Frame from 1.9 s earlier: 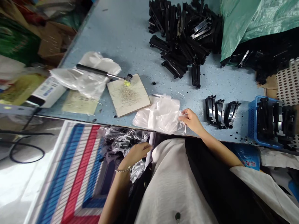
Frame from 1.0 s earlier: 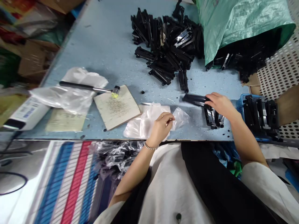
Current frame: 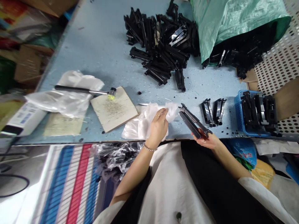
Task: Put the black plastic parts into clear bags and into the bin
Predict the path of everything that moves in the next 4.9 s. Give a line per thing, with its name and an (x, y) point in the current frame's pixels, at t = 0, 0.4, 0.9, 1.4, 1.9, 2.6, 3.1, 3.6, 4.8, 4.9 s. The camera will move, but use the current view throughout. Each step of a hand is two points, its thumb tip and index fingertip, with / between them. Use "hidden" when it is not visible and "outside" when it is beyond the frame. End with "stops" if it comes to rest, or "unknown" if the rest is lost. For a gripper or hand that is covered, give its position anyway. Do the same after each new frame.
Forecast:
black plastic part: (194, 123) (191, 124) (164, 131) hidden hidden hidden hidden hidden hidden hidden
black plastic part: (207, 112) (207, 112) (207, 112) (193, 114) (176, 110) (168, 112) (159, 124) hidden hidden hidden
black plastic part: (219, 111) (219, 111) (219, 111) (219, 111) (219, 111) (219, 111) (219, 111) (219, 111) (153, 115) (150, 118)
clear plastic bag: (171, 112) (182, 111) (163, 122) hidden hidden hidden hidden hidden hidden hidden
left hand: (163, 118)/(169, 110) (175, 122)/(181, 109) (165, 149)/(170, 138) unknown
right hand: (197, 130)/(195, 132) (194, 129)/(190, 135) (189, 127)/(182, 124) (199, 112)/(196, 111) (179, 116)/(177, 117) (171, 120)/(169, 123) (165, 127)/(166, 130) (207, 112)/(200, 107) (165, 117)/(164, 121) (164, 120)/(161, 123)

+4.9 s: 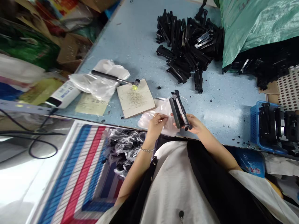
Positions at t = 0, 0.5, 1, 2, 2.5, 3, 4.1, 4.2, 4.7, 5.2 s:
black plastic part: (180, 111) (180, 111) (189, 110) (131, 164) hidden hidden hidden hidden hidden hidden
black plastic part: (199, 81) (199, 81) (199, 81) (199, 80) (196, 95) (202, 115) (193, 107) (195, 111) (194, 107) (185, 112)
clear plastic bag: (167, 118) (167, 119) (172, 115) (136, 156) hidden hidden hidden hidden hidden hidden
left hand: (167, 118)/(166, 119) (163, 119)/(161, 119) (166, 118)/(169, 113) (137, 164)/(140, 155) (169, 133)/(173, 133) (209, 112)/(205, 107) (204, 99)/(199, 102) (204, 98)/(201, 106) (187, 100)/(188, 107) (180, 102)/(182, 108)
right hand: (182, 116)/(177, 119) (182, 116)/(179, 119) (192, 116)/(188, 118) (193, 97)/(194, 92) (199, 101)/(197, 95) (215, 96)/(211, 105) (200, 119)/(200, 126) (199, 125)/(201, 125) (193, 126)/(199, 122) (185, 128)/(191, 125)

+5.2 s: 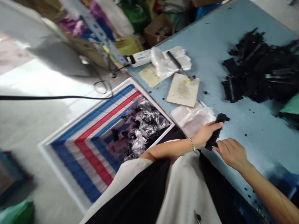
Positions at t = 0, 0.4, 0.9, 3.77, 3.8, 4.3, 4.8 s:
black plastic part: (216, 131) (232, 143) (237, 149) hidden hidden hidden hidden
left hand: (225, 123)/(221, 128) (242, 138)/(235, 140) (243, 148)/(238, 143) unknown
right hand: (213, 147)/(218, 148) (245, 137)/(242, 136) (252, 142)/(243, 150) unknown

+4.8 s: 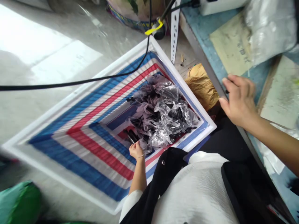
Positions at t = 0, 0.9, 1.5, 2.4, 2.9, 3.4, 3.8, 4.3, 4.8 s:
black plastic part: (132, 137) (255, 161) (250, 168) (240, 173) (242, 179) (222, 171) (176, 143) hidden hidden
clear plastic bag: hidden (211, 169) (209, 149) (233, 160) (241, 173) (224, 166) (177, 149) hidden hidden
left hand: (142, 138)/(142, 138) (211, 167)/(205, 156) (201, 154)/(207, 147) (224, 167)/(240, 157) (229, 181)/(259, 185) (218, 175)/(226, 162) (179, 141)/(179, 137) unknown
right hand: (220, 100)/(224, 79) (265, 165)/(262, 162) (249, 170)/(252, 173) (243, 176)/(242, 176) (248, 178)/(243, 167) (228, 173)/(229, 174) (229, 174)/(225, 171) (236, 168)/(230, 163) (256, 183)/(247, 175)

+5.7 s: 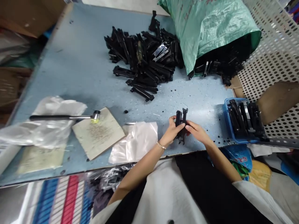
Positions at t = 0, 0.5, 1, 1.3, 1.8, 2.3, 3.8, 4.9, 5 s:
black plastic part: (181, 125) (169, 131) (169, 132) (169, 129) (186, 137) (187, 140) stops
black plastic part: (143, 93) (143, 93) (143, 93) (143, 93) (141, 93) (147, 116) (154, 124) (157, 126) (168, 131)
left hand: (184, 125)/(179, 115) (172, 127)/(167, 117) unknown
right hand: (187, 125)/(184, 125) (175, 125)/(175, 122) (175, 118)/(175, 118) (170, 142)/(172, 143) (151, 105)/(153, 104) (155, 115)/(157, 123) (165, 133)/(171, 142) (164, 114)/(168, 119) (161, 98)/(162, 99)

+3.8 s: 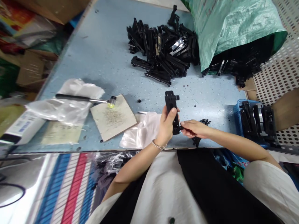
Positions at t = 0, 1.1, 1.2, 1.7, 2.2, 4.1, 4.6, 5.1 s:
black plastic part: (172, 112) (174, 116) (182, 123) (190, 130) stops
black plastic part: (158, 78) (158, 78) (158, 78) (158, 98) (181, 111) (171, 117) (182, 130) (182, 130)
black plastic part: hidden hidden hidden hidden (177, 63) (177, 63) (177, 65) (175, 107)
right hand: (180, 123)/(182, 134) (177, 107)/(180, 112) (176, 91)/(176, 93) (167, 101)/(168, 102) (182, 96)/(182, 104) (177, 104)/(178, 108) (182, 69)/(181, 78) (186, 107)/(186, 103)

